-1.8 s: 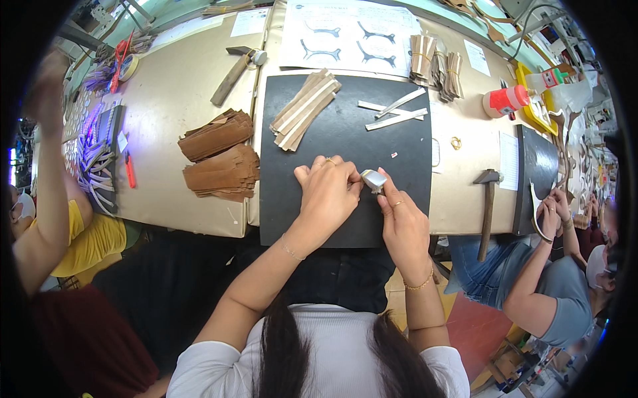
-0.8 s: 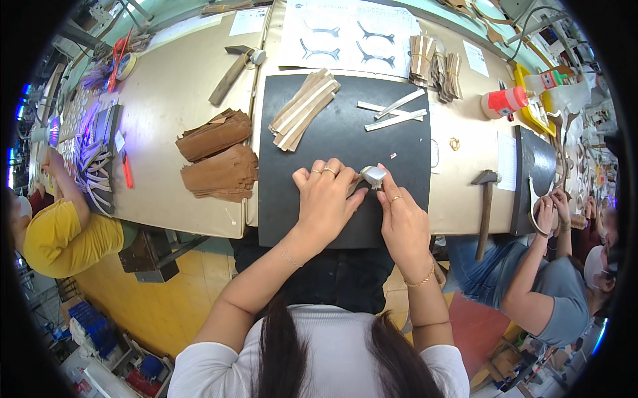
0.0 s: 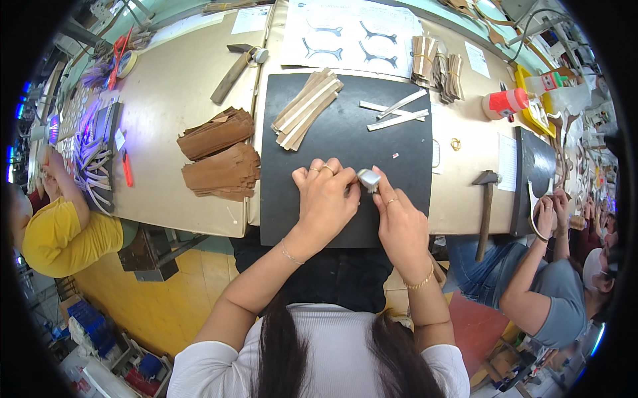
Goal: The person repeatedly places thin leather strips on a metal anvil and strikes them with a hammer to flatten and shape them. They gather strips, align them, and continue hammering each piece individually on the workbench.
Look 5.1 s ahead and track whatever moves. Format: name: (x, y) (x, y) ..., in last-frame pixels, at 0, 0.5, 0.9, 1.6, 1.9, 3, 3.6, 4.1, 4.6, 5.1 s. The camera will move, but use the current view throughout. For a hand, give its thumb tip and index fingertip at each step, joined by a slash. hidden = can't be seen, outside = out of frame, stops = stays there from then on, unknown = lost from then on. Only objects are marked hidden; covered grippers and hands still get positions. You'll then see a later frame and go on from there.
steel-headed hammer: (369, 180) (368, 181) (374, 179) (374, 173) (365, 178) (376, 166) (368, 173) (379, 171) (368, 172) (358, 180)
right hand: (379, 197)/(381, 163) (375, 198)/(376, 168) (375, 198)/(378, 164) (381, 189)/(382, 159) (377, 193)/(378, 160) (383, 182)/(384, 152) (376, 189)/(376, 159) (378, 189)/(381, 158) (374, 192)/(376, 160) (368, 195)/(367, 164)

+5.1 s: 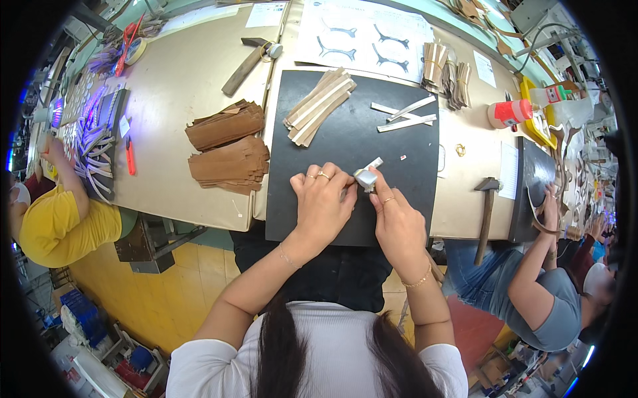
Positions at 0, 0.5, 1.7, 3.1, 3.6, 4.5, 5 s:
thin cream leather strip: (352, 181) (350, 182) (352, 176) (351, 177) (353, 174) (359, 168) (357, 168)
left hand: (351, 188)/(348, 187) (348, 191)/(343, 190) (349, 182)/(345, 181) (343, 191)/(339, 183) (341, 187)/(338, 188) (344, 185)/(340, 186) (339, 192)/(334, 186)
right hand: (374, 194)/(376, 164) (373, 199)/(373, 166) (374, 192)/(374, 160) (372, 195)/(371, 165) (363, 202)/(362, 168) (370, 193)/(367, 160) (366, 195)/(366, 165)

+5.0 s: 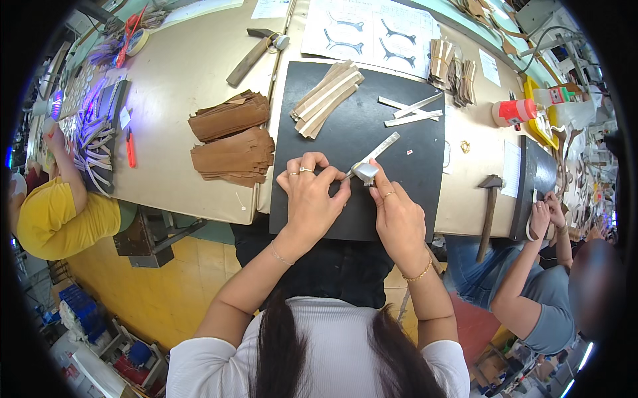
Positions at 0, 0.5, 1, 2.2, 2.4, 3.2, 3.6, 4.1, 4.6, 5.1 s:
steel-headed hammer: (365, 173) (371, 165) (364, 173) (354, 181) (406, 150) (448, 169) (417, 175) (395, 184) (396, 184) (400, 181)
thin cream leather strip: (363, 162) (362, 164) (363, 164) (366, 163) (366, 164) (419, 117) (425, 108) stops
thin beige leather strip: hidden hidden hidden hidden hidden hidden hidden (333, 99) (311, 152) (363, 180)
left hand: (344, 185)/(340, 179) (345, 184)/(341, 182) (340, 187)/(338, 183) (333, 192)/(329, 184) (343, 186)/(340, 173) (397, 128)/(388, 112) (331, 95)/(321, 76) (338, 105)/(332, 99) (329, 138)/(310, 137) (366, 176)/(370, 167)
right hand: (372, 189)/(372, 159) (379, 185)/(381, 150) (371, 192)/(372, 159) (366, 202)/(362, 165) (400, 170)/(408, 135) (449, 186)/(450, 163) (418, 192)/(423, 165) (399, 201)/(402, 173) (400, 201)/(402, 176) (405, 201)/(410, 170)

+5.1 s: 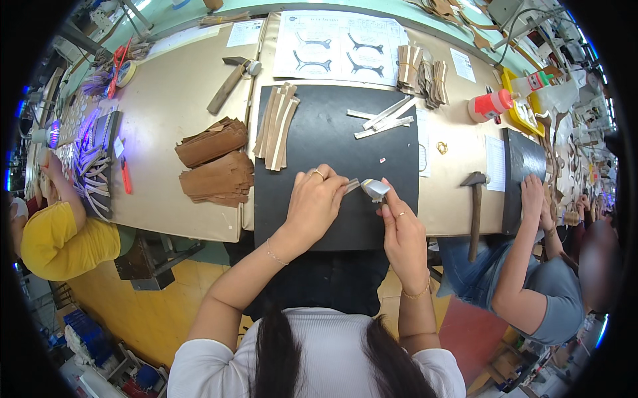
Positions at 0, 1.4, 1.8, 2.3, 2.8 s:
steel-headed hammer: (376, 189) (361, 179) (373, 184) (368, 181) (363, 181)
thin beige leather strip: (341, 192) (350, 189) (350, 182) (349, 182) (341, 193)
right hand: (383, 208)/(384, 177) (371, 197)/(370, 168) (380, 204)/(382, 171) (374, 201)/(378, 170) (371, 201)/(372, 169)

